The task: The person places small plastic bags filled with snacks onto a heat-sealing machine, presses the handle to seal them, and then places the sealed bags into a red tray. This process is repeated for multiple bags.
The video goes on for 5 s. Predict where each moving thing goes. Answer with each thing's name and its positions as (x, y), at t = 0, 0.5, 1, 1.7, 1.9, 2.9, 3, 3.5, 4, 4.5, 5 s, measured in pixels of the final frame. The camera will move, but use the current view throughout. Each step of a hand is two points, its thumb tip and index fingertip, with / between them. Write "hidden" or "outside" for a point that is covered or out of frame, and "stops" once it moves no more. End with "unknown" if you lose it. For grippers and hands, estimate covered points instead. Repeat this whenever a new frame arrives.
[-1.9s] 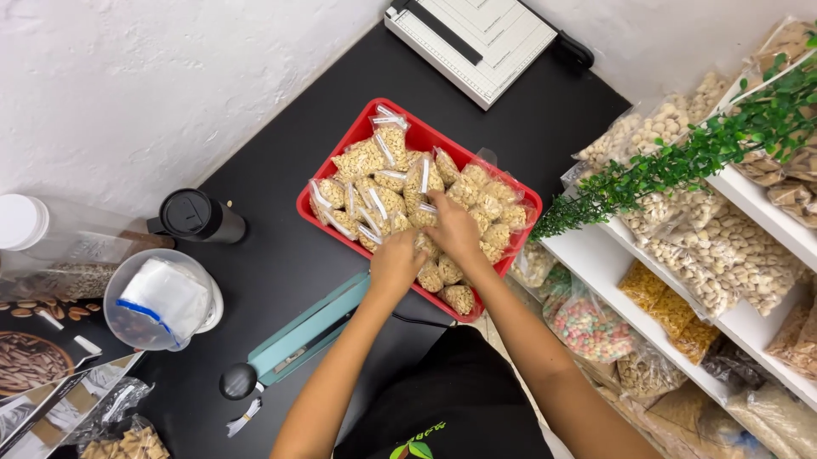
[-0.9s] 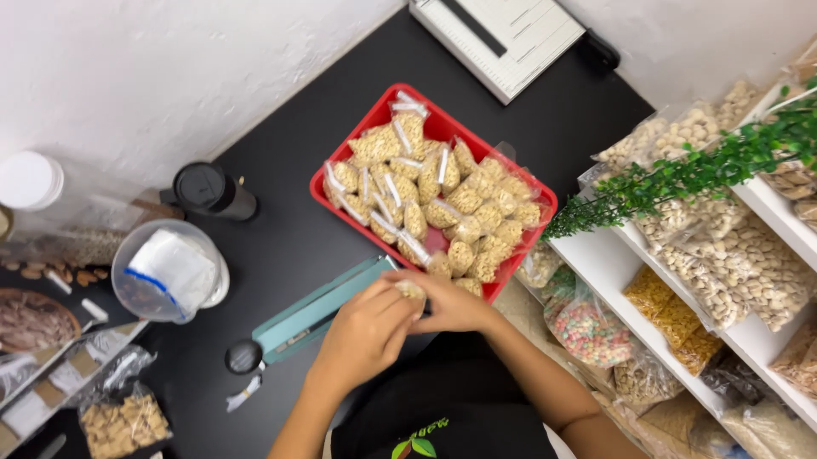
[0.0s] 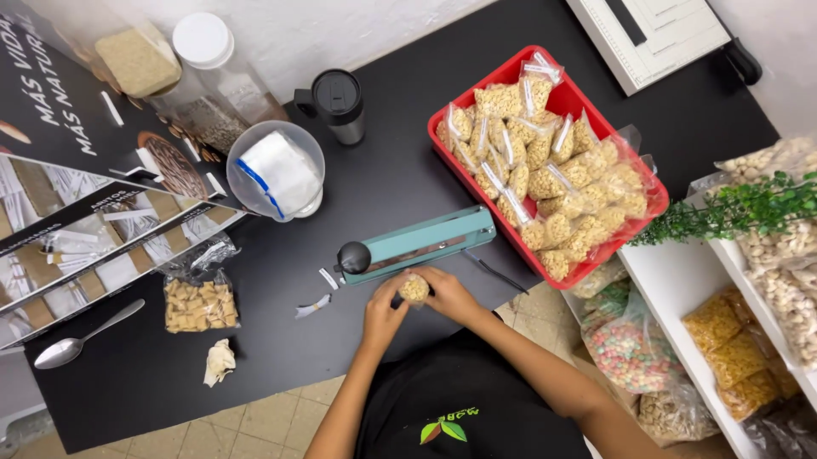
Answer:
small clear bag of puffed snacks: (414, 288) (406, 283) (406, 285) (397, 291) stops
left hand: (415, 298)/(410, 276) (404, 296)/(398, 271) (393, 289)/(390, 292) (383, 295)/(376, 300) (381, 297)/(375, 299) (404, 297)/(397, 277) (401, 294)/(396, 280) (395, 287)/(392, 286) (387, 288)/(379, 282) (406, 299)/(394, 276) (391, 295)/(389, 277)
right hand: (411, 299)/(407, 274) (422, 295)/(410, 272) (418, 284)/(435, 284) (415, 290)/(420, 290) (414, 289)/(418, 291) (396, 301)/(397, 270) (397, 302)/(396, 269) (404, 290)/(406, 281) (410, 284)/(414, 286) (406, 291)/(412, 292) (412, 291)/(418, 284)

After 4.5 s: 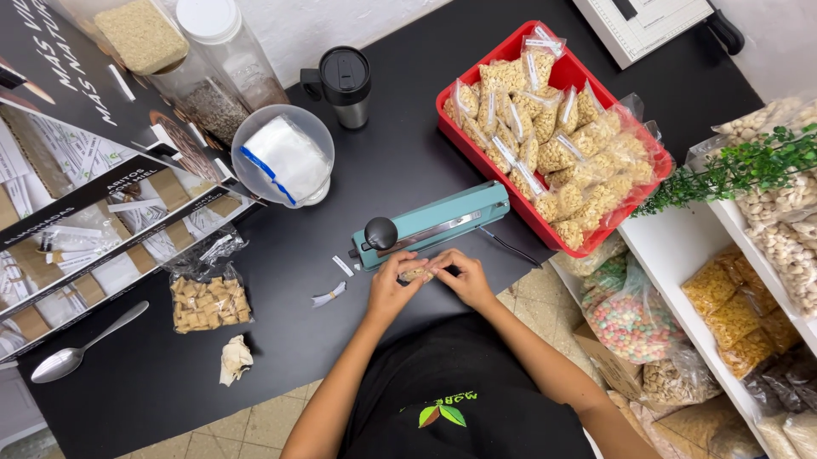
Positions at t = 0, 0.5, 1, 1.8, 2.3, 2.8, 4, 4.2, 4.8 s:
left hand: (427, 278)/(415, 256) (414, 274)/(411, 255) (413, 282)/(407, 262) (419, 275)/(418, 270) (409, 274)/(405, 267) (401, 273)/(396, 266) (397, 273)/(400, 274) stops

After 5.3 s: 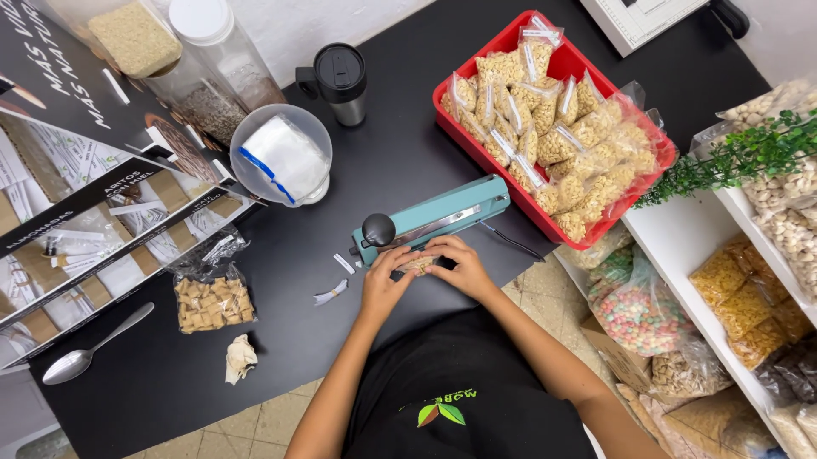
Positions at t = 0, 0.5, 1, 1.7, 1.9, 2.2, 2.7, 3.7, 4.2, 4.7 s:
small clear bag of puffed snacks: (417, 264) (419, 266) (421, 265) (417, 264) (416, 263) (418, 258) (426, 256) (434, 244) (443, 242) (446, 239)
left hand: (417, 270)/(410, 250) (415, 266)/(412, 257) (417, 265)/(412, 254) (406, 266)/(399, 258) (405, 266)/(394, 260) (392, 265)/(381, 256) (421, 257)/(423, 237) (420, 216)/(413, 207) (433, 214)/(430, 202) (434, 206)/(444, 199)
right hand: (422, 268)/(422, 253) (422, 267)/(424, 261) (423, 260)/(426, 258) (430, 257)/(435, 256) (431, 255)/(436, 255) (434, 252)/(440, 252) (435, 251)/(441, 251) (431, 245)/(446, 227) (442, 233)/(449, 231) (433, 238)/(438, 237)

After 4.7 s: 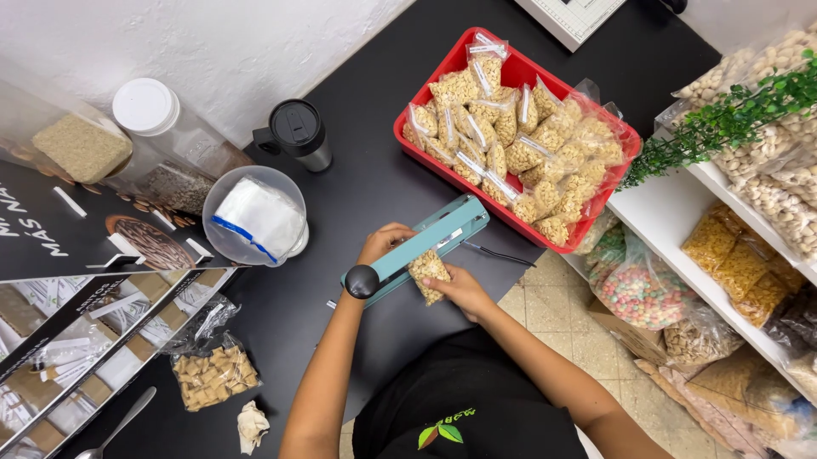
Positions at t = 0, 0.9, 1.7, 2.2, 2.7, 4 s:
left hand: (411, 244)/(419, 235) (417, 280)/(426, 254) (414, 310)/(426, 242) (408, 295)/(421, 228) (340, 260)/(358, 232) (364, 269)/(366, 258)

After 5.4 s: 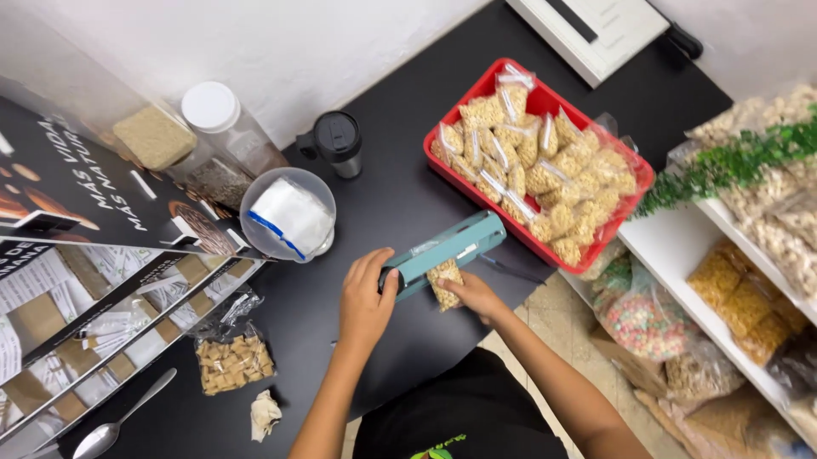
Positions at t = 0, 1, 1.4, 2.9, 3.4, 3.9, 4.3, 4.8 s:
small clear bag of puffed snacks: (446, 284) (430, 303) (417, 304) (413, 321) stops
bundle of white paper label strips: (349, 339) (349, 339) (349, 339) (418, 338) (413, 352) (416, 350) (414, 354) (387, 362)
left hand: (392, 269)/(391, 250) (415, 301)/(414, 296) (409, 305)/(411, 304) (416, 355)/(415, 348) (424, 355)/(419, 351) (423, 350)/(421, 346) (422, 346)/(421, 341) (397, 359)/(390, 351)
right hand: (434, 278)/(439, 280) (426, 325)/(422, 297) (426, 303)/(423, 298) (419, 352)/(414, 336) (430, 346)/(428, 344) (427, 347)/(427, 346) (430, 334)/(431, 331) (451, 300)/(446, 293)

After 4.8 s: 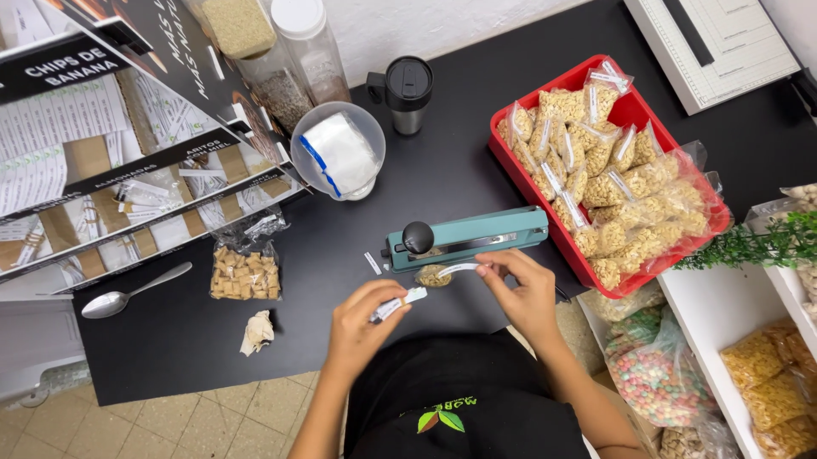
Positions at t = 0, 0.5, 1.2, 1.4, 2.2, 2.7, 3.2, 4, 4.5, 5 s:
bundle of white paper label strips: (397, 303) (354, 280) (347, 275) stops
single white paper label strip: (461, 268) (454, 263) (456, 266) (456, 265) (457, 262) (439, 264) hidden hidden hidden hidden
left hand: (407, 305)/(404, 294) (361, 288)/(357, 275) (429, 275)/(429, 272) (427, 272)/(425, 272) (432, 276)/(431, 277) (432, 274)/(430, 271) (423, 273)/(421, 269) (429, 271)/(430, 266) (434, 271)/(435, 264) (434, 270)/(437, 263)
right hand: (479, 267)/(477, 258) (469, 264)/(471, 263) (474, 264)/(475, 265) (474, 263)/(476, 265) (474, 264)/(476, 267) (451, 270)/(451, 270) (446, 266)/(447, 265) (450, 265)/(448, 264) (459, 268)/(456, 267) (461, 270)/(461, 269)

